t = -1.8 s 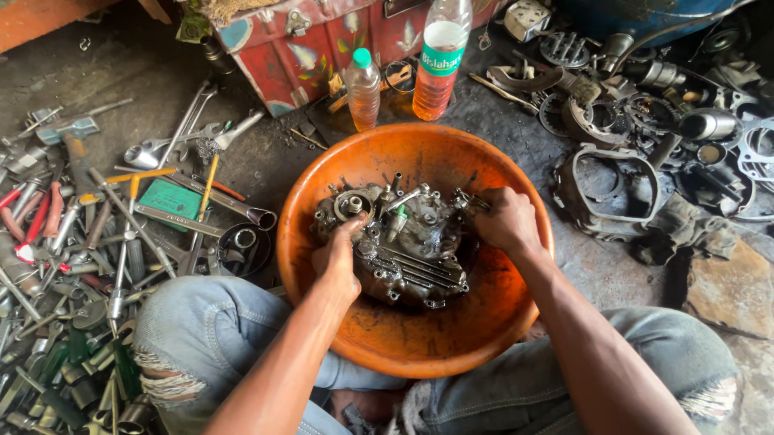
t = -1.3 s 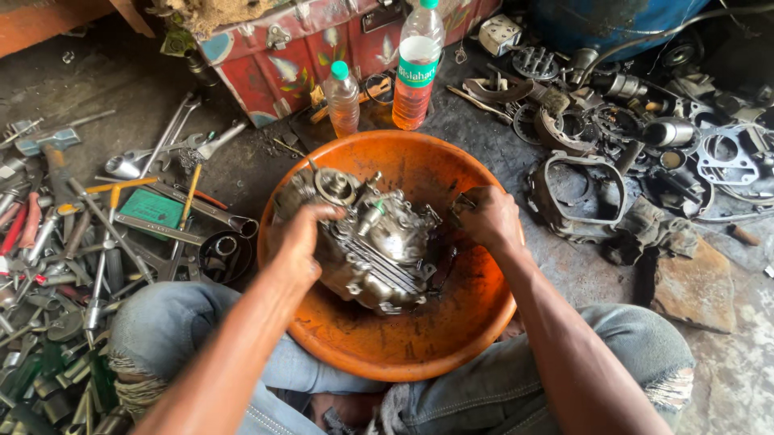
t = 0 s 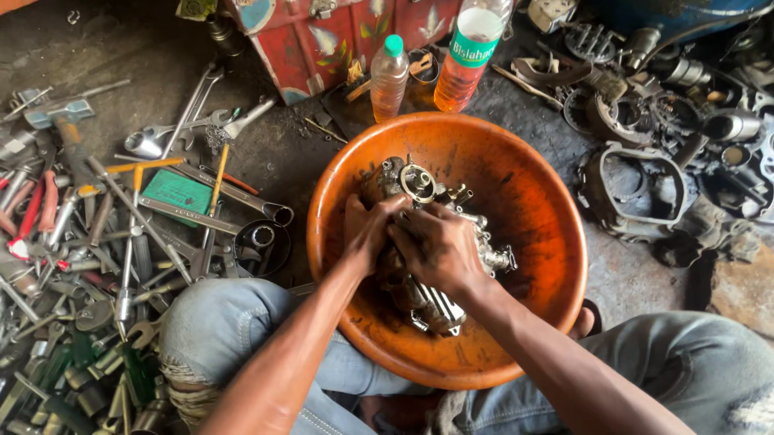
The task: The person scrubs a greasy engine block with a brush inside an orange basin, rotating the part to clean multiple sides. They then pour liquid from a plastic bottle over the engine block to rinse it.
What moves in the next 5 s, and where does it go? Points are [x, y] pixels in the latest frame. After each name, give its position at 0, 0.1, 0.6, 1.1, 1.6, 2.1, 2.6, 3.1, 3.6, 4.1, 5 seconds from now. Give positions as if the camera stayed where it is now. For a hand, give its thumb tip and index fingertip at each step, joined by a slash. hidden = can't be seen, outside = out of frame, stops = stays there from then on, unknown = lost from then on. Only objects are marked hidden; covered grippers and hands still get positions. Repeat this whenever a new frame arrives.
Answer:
greasy metal engine block: [429, 248] [427, 245] [429, 245] [427, 248] [424, 244] [422, 250] [427, 251] [430, 250] [410, 247] [404, 242] [419, 255]
small dark scrubbing brush: [425, 246] [416, 250] [417, 254] [419, 257] [426, 226] [438, 236] [414, 231] [419, 231] [500, 206] [478, 214] [478, 214]
flat metal scraper blade: hidden hidden hidden hidden hidden hidden hidden hidden [491, 286] [495, 273] [421, 239]
left hand: [403, 196]/[383, 196] [397, 199]/[375, 202] [388, 206]/[405, 199] [395, 198]/[388, 202] [390, 200]/[400, 196] [397, 203]/[389, 214] [390, 204]/[401, 204] [393, 202]/[402, 199] [386, 198]/[369, 179] [379, 186]/[378, 184] [401, 201]/[392, 212]
right hand: [398, 235]/[408, 237] [406, 260]/[408, 251] [399, 238]/[400, 223] [405, 258]/[409, 242] [412, 231]/[415, 224] [439, 232]/[430, 216] [430, 242]/[404, 220] [428, 241]/[416, 219] [506, 210]/[494, 199] [501, 283]/[497, 259] [429, 249]/[422, 238]

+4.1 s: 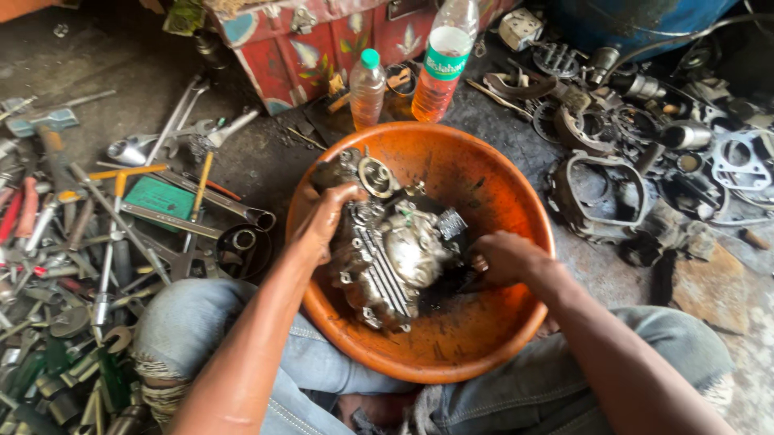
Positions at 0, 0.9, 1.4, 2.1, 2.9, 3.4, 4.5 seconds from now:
greasy metal engine block: [385, 244] [401, 259] [403, 259] [403, 259] [406, 259] [400, 262] [411, 258]
flat metal scraper blade: [472, 275] [399, 239] [399, 233] [401, 234] [402, 234] hidden [408, 250]
left hand: [360, 191]/[361, 190] [383, 207]/[376, 219] [367, 207]/[390, 210] [385, 209]/[380, 219] [384, 208]/[390, 216] [386, 213]/[373, 227] [387, 206]/[393, 214]
right hand: [479, 286]/[476, 264] [408, 250]/[402, 241] [406, 247]/[401, 242] [410, 249]/[404, 243] [409, 247]/[404, 243] [414, 252]/[407, 242] [406, 250]/[401, 245]

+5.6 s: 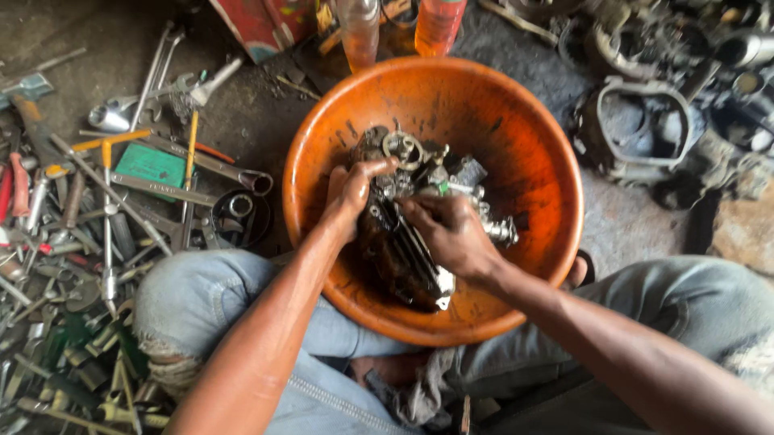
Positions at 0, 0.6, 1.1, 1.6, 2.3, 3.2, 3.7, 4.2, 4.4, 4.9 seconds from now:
left hand: [390, 165]/[391, 173] [382, 163]/[390, 169] [386, 159]/[389, 170] [384, 160]/[393, 167] [384, 155]/[378, 173] [376, 158]/[383, 155] [374, 165]/[385, 159] [380, 154]/[384, 155] stops
right hand: [407, 205]/[401, 200] [407, 204]/[399, 192] [399, 208]/[394, 191] [415, 187]/[413, 178] [404, 195]/[397, 185] [406, 199]/[400, 187] [408, 187]/[400, 177] [407, 205]/[401, 197] [411, 205]/[405, 191] [411, 201]/[405, 190]

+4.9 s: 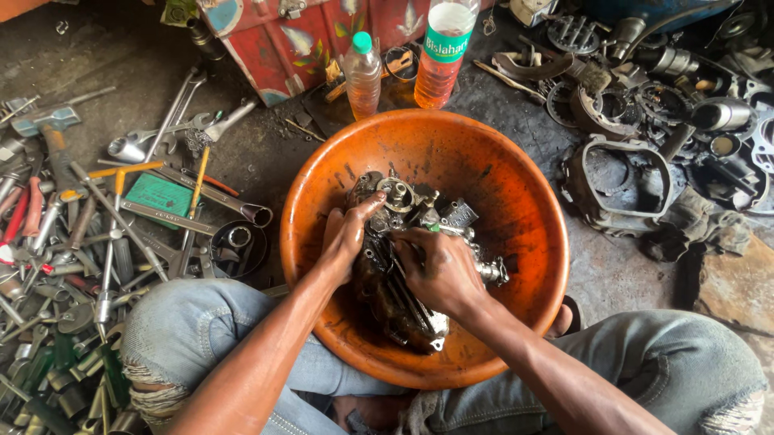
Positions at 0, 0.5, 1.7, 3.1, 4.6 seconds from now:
right hand: [402, 246]/[398, 235] [407, 238]/[394, 214] [404, 229]/[396, 216] [402, 245]/[401, 238] [402, 257]/[399, 245]

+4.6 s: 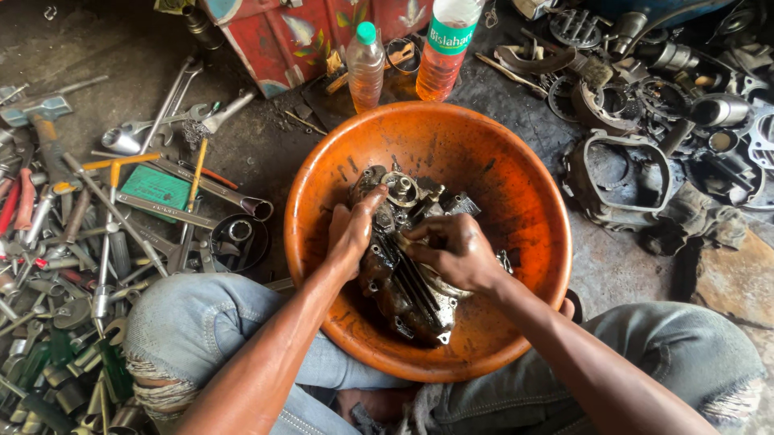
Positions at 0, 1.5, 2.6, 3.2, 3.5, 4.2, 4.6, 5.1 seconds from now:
flat metal scraper blade: [404, 239] [405, 241] [401, 250] hidden hidden [405, 258] [401, 247] [404, 261]
left hand: [382, 193]/[376, 205] [374, 198]/[385, 193] [373, 192]/[381, 198] [375, 189]/[385, 189] [379, 197]/[381, 221] [381, 192]/[361, 233] [379, 196]/[371, 220] [377, 194]/[363, 236]
right hand: [411, 250]/[407, 238] [426, 256]/[407, 238] [411, 257]/[402, 248] [407, 248]/[401, 246] [408, 251]/[402, 247] [414, 262]/[406, 259] [412, 256]/[407, 253] [415, 272]/[407, 256]

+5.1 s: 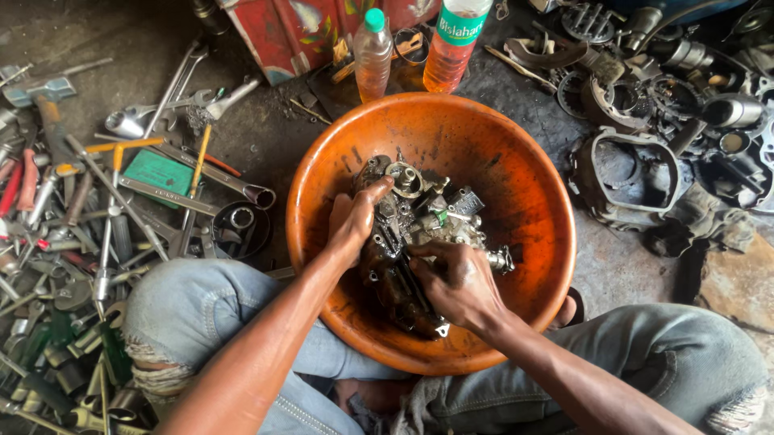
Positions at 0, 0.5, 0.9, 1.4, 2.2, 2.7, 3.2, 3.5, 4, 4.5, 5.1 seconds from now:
flat metal scraper blade: [409, 253] [407, 249] [410, 247] [409, 245] [394, 242] [398, 243] [410, 243] [410, 239] [408, 241] [410, 248] [401, 232]
left hand: [384, 184]/[368, 226] [385, 180]/[383, 199] [391, 181]/[381, 189] [390, 184]/[381, 191] [376, 192]/[390, 185] [389, 184]/[374, 220] [375, 184]/[385, 191] [384, 181]/[364, 219] [379, 183]/[385, 184] [380, 186]/[389, 185] [389, 185]/[387, 195]
right hand: [420, 264]/[412, 247] [416, 261]/[411, 246] [417, 255]/[412, 244] [421, 257]/[411, 242] [407, 251]/[399, 245] [415, 253]/[404, 244] [427, 251]/[415, 249] [423, 238]/[414, 236] [425, 246]/[413, 245] [425, 257]/[415, 248] [415, 246]/[408, 237]

